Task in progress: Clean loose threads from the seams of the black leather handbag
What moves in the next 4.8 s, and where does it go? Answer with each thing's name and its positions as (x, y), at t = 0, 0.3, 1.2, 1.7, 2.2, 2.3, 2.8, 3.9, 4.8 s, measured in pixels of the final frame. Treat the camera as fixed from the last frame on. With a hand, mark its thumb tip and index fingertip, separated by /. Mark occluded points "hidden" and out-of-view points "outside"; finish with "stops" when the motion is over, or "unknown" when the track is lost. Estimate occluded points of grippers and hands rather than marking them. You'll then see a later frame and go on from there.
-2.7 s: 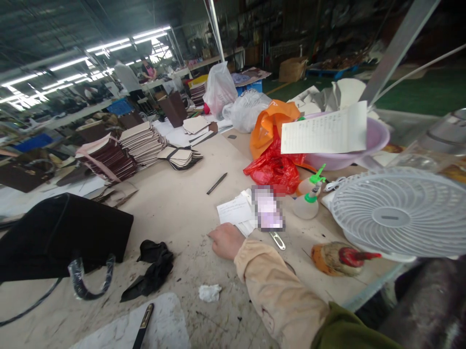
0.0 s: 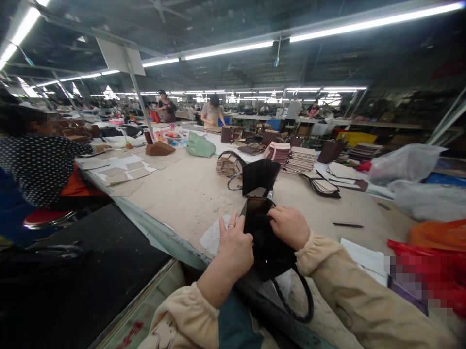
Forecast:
black leather handbag: (268, 242) (248, 245) (256, 242) (260, 240) (259, 234) (260, 234) (260, 235) (261, 233) (259, 238)
left hand: (251, 244)/(251, 243) (227, 233)/(227, 239) (237, 249)/(236, 241) (235, 242)/(237, 238) (237, 248)/(237, 237) (237, 247)/(237, 237) (235, 249)/(237, 240) (237, 242)/(237, 238) (236, 243)/(235, 239)
right hand: (273, 217)/(272, 220) (288, 210)/(290, 218) (241, 236)/(242, 236) (247, 237)/(247, 235) (241, 243)/(236, 243) (242, 243)/(239, 244) (239, 244)/(237, 246) (242, 236)/(245, 237) (242, 229)/(247, 230)

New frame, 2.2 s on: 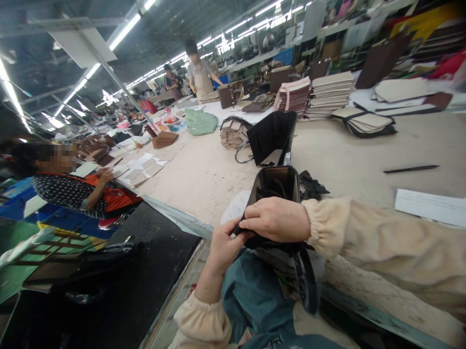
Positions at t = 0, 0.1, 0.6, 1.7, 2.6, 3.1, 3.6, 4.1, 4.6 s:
left hand: (251, 233)/(249, 220) (251, 232)/(250, 219) (249, 234)/(250, 223) (248, 228)/(249, 221) (248, 228)/(248, 222) (247, 226)/(247, 221) (245, 217)/(244, 218) stops
right hand: (252, 230)/(247, 229) (253, 230)/(251, 230) (250, 231)/(250, 232) (252, 221)/(257, 220) (252, 212)/(259, 211) (251, 211)/(259, 209) (249, 209)/(256, 207) (256, 203)/(265, 203) (255, 201)/(263, 199)

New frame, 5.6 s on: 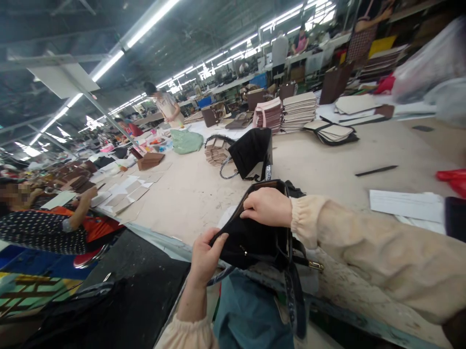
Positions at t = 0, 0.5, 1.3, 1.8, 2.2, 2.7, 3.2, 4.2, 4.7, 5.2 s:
left hand: (227, 234)/(227, 239) (228, 234)/(228, 239) (228, 235)/(228, 240) (230, 236)/(230, 239) (233, 236)/(233, 242) (238, 213)/(237, 223) (239, 213)/(235, 224) (249, 205)/(248, 207) (247, 200)/(246, 211) (249, 201)/(246, 212)
right hand: (243, 215)/(250, 213) (241, 213)/(250, 211) (241, 213)/(251, 211) (241, 211)/(249, 207) (242, 211)/(247, 208) (251, 203)/(248, 190) (251, 197)/(247, 187) (251, 196)/(253, 192) (260, 189)/(256, 177) (259, 188)/(257, 182)

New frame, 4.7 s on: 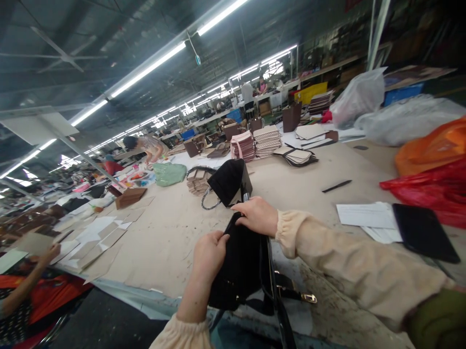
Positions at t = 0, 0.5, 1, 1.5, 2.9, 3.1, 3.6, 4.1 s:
left hand: (226, 236)/(226, 247) (227, 236)/(226, 248) (228, 236)/(227, 247) (236, 227)/(232, 231) (238, 236)/(234, 225) (234, 238)/(232, 231) (233, 232)/(229, 240) (235, 230)/(229, 243)
right hand: (237, 221)/(232, 210) (236, 221)/(234, 214) (236, 221)/(237, 215) (237, 218)/(240, 215) (240, 220)/(245, 219) (239, 221)/(241, 219) (240, 225)/(244, 225) (239, 218)/(243, 219)

